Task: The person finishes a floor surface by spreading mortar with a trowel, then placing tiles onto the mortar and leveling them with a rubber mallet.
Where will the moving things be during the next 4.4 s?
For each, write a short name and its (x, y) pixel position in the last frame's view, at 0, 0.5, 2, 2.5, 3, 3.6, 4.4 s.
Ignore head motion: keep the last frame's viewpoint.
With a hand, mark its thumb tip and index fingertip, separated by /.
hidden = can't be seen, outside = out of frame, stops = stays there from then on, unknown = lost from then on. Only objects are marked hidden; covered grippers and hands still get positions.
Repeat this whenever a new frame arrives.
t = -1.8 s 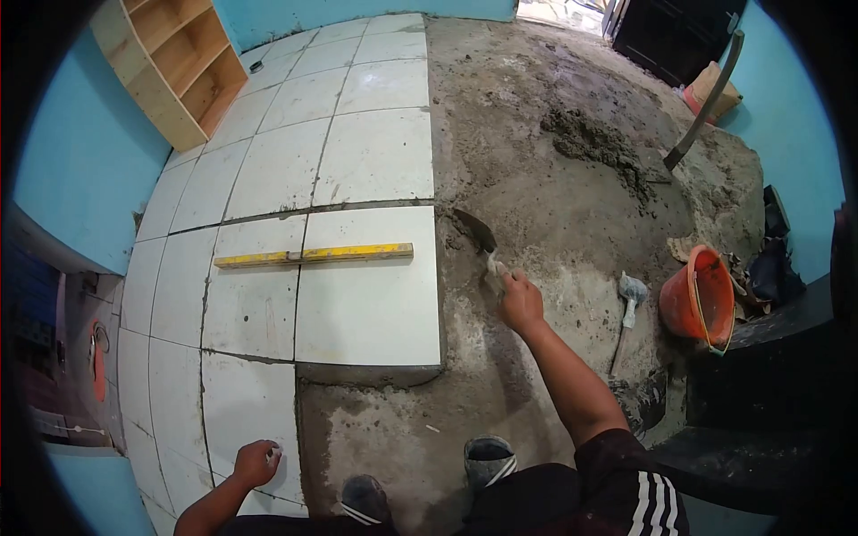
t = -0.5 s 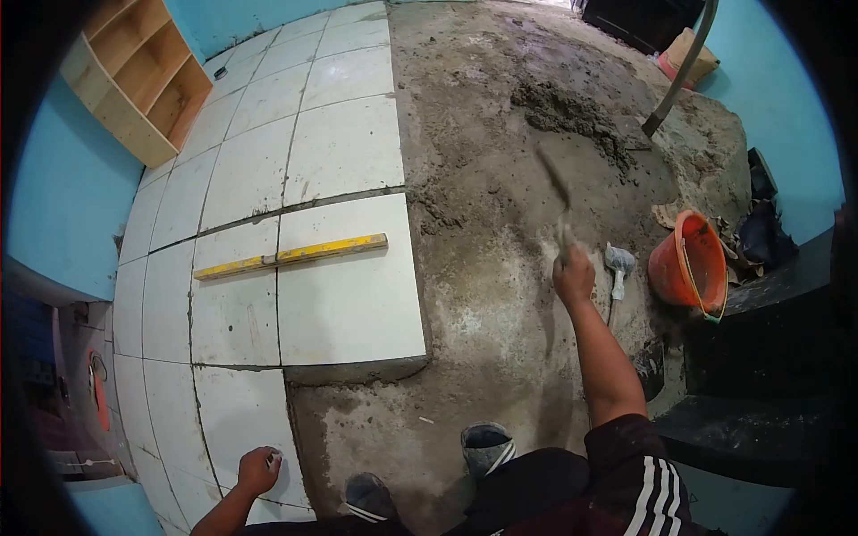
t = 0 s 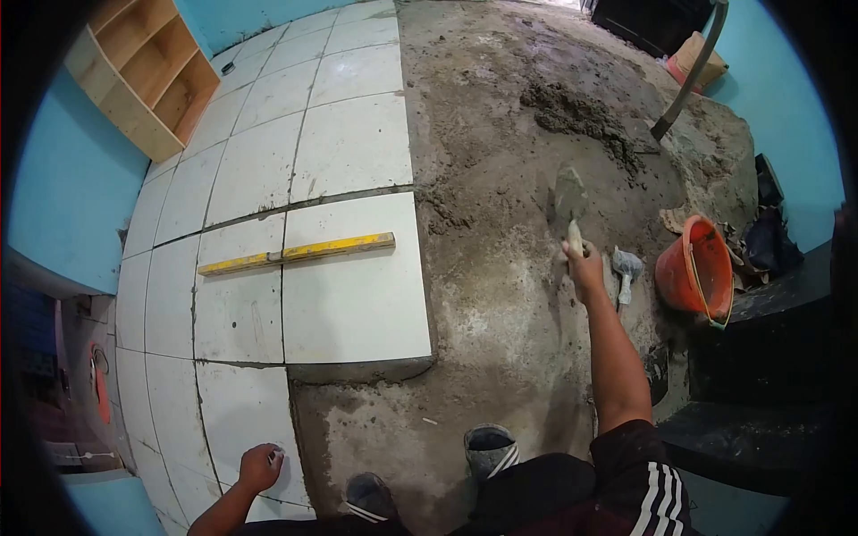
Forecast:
metal trowel with wooden handle: (571, 212) (520, 216) (447, 233) (434, 240) (433, 241) (448, 252) (427, 257)
right hand: (565, 248)/(569, 243) (528, 234)/(526, 237) (468, 246)/(457, 250) (459, 249)/(448, 257) (455, 251)/(445, 257) (468, 267)/(458, 270) (447, 272)/(438, 276)

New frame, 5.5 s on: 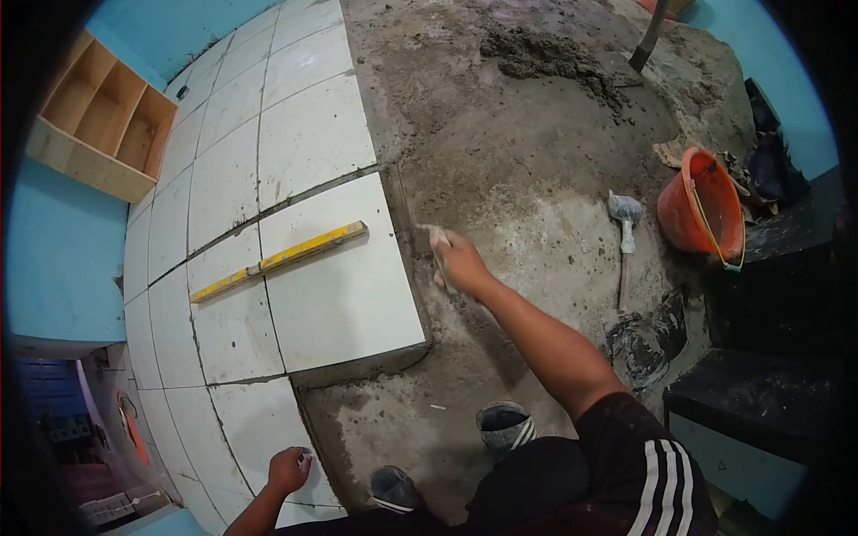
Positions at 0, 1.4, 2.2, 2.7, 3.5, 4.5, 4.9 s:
metal trowel with wooden handle: (416, 224) (402, 239) (396, 220) (406, 261) (404, 239) (403, 256) (433, 239)
right hand: (431, 242)/(429, 246) (416, 249)/(420, 253) (412, 224)/(413, 233) (426, 277)/(429, 277) (430, 247)/(427, 255) (420, 267)/(423, 269) (455, 253)/(455, 256)

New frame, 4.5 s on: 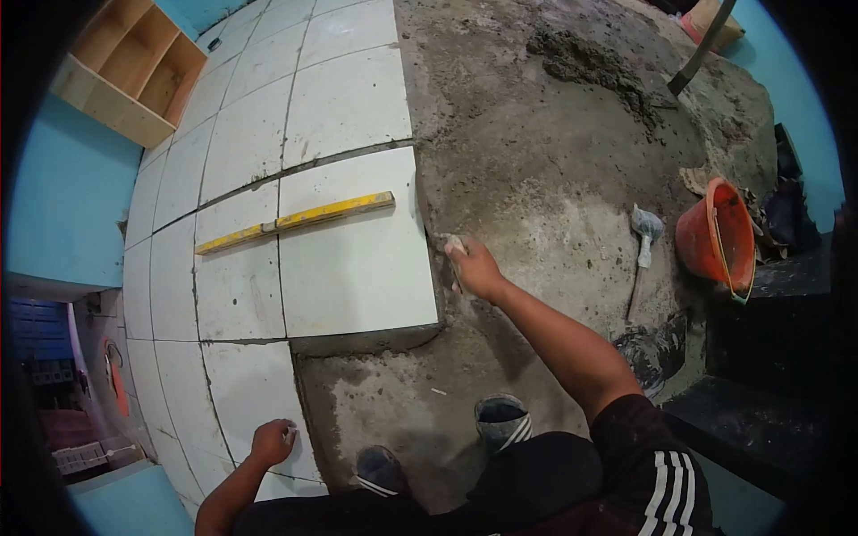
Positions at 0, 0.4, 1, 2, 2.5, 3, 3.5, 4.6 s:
metal trowel with wooden handle: (430, 233) (462, 221) (462, 257) (450, 262) (445, 265) (431, 239) (435, 215) (443, 225)
right hand: (447, 246)/(447, 249) (483, 238)/(480, 242) (480, 276)/(476, 275) (468, 281)/(466, 285) (463, 280)/(459, 286) (447, 254)/(444, 259) (455, 226)/(450, 233) (463, 240)/(457, 246)

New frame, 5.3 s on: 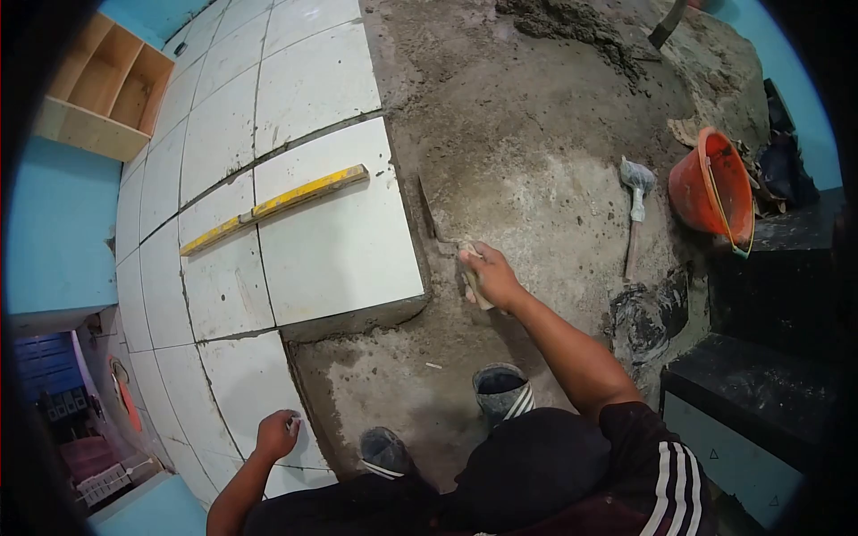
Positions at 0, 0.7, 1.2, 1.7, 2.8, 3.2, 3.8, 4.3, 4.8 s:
metal trowel with wooden handle: (437, 237) (439, 260) (419, 252) (429, 242) (423, 263) (443, 273) (430, 293) (428, 289) (447, 302)
right hand: (458, 253)/(456, 257) (458, 272)/(454, 273) (439, 270)/(437, 274) (452, 257)/(451, 261) (446, 280)/(443, 283) (467, 289)/(463, 293) (459, 305)/(456, 309) (453, 303)/(452, 307) (477, 317)/(467, 323)

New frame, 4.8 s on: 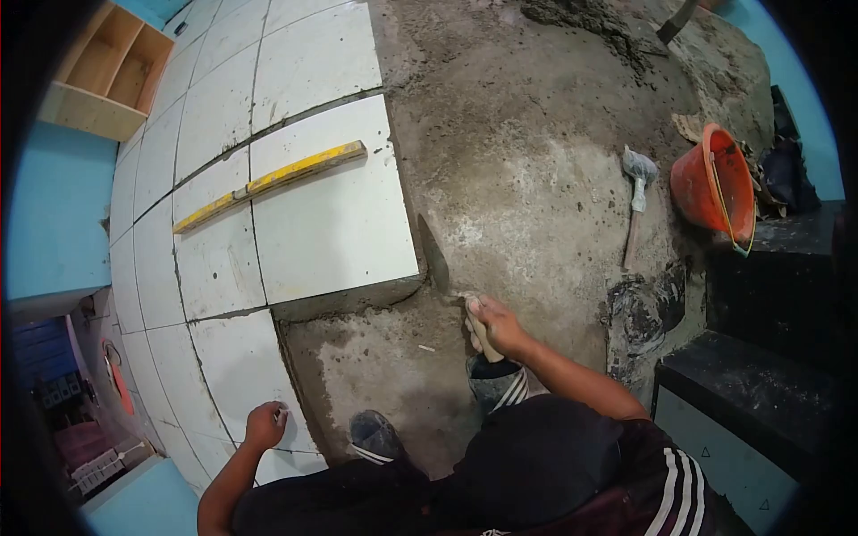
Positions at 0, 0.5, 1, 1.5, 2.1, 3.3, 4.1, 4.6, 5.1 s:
metal trowel with wooden handle: (442, 283) (431, 279) (424, 279) (436, 294) (456, 271) (484, 279) (446, 270) (411, 287) (545, 184)
right hand: (472, 299)/(462, 305) (450, 289)/(454, 303) (440, 289)/(451, 296) (456, 300)/(465, 303) (476, 278)/(482, 271) (510, 292)/(505, 280) (456, 293)/(455, 282) (435, 308)/(436, 300) (547, 227)/(560, 208)

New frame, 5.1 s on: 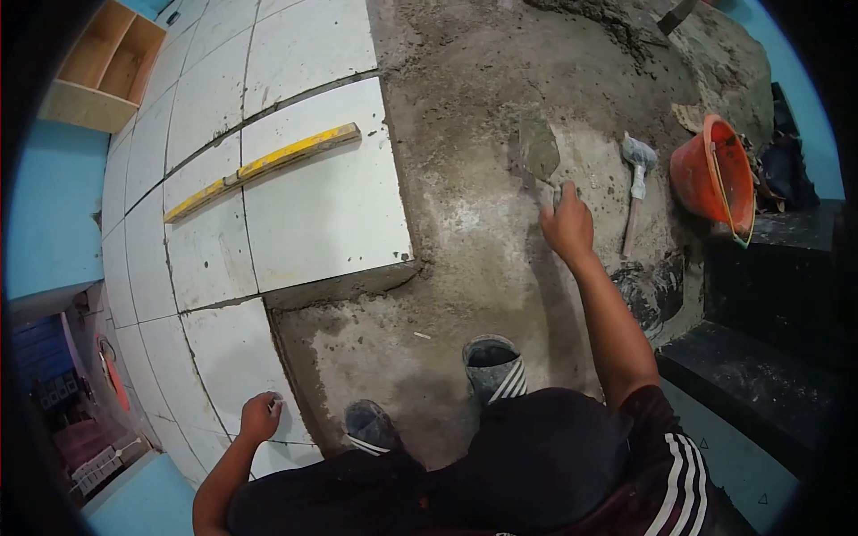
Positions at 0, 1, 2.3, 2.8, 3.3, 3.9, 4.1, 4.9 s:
metal trowel with wooden handle: (544, 167) (418, 209) (417, 253) (411, 220) (406, 184) (395, 150) (402, 154) (393, 121)
left hand: (279, 404)/(278, 400) (277, 406)/(275, 402) (285, 400)/(284, 395) (282, 403)/(281, 398) (283, 388)/(278, 389) (278, 375)/(274, 383) (276, 377)/(275, 382) (274, 379)/(270, 388)
right hand: (546, 212)/(559, 193) (485, 221)/(467, 214) (422, 263)/(419, 255) (422, 231)/(415, 224) (421, 191)/(414, 186) (409, 156)/(400, 155) (417, 151)/(406, 152) (402, 123)/(394, 129)

